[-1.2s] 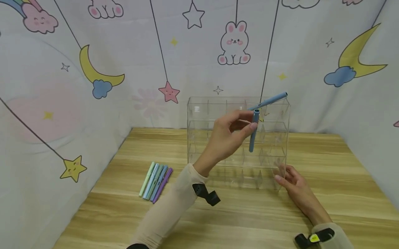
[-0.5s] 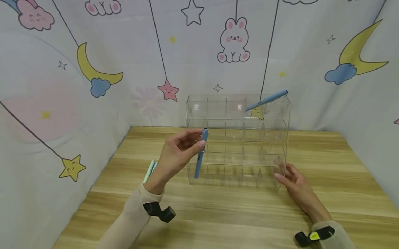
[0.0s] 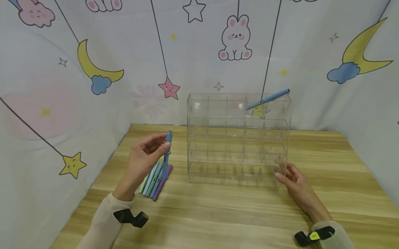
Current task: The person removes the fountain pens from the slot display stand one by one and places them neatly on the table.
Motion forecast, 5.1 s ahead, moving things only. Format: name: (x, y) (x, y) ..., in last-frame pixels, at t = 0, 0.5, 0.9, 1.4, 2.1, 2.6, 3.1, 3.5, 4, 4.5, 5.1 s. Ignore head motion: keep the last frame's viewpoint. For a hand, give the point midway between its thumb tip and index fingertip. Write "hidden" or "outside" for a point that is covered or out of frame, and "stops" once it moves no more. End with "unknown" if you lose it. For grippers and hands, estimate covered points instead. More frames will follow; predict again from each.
blue fountain pen: (166, 155) (143, 164) (141, 172) (141, 173) (142, 174) (145, 176) stops
left hand: (166, 141) (147, 148) (144, 157) (144, 160) (145, 161) (146, 155) (159, 143) (172, 132) (189, 127) (207, 123) (217, 120)

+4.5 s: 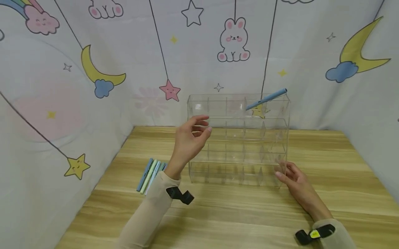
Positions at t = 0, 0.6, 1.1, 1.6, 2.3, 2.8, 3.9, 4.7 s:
blue fountain pen: (266, 99) (266, 99) (266, 99) (266, 99) (266, 99) (271, 96) (252, 60) (198, 108)
left hand: (207, 124) (216, 120) (239, 113) (264, 105) (280, 96) (277, 92) (255, 54) (198, 90)

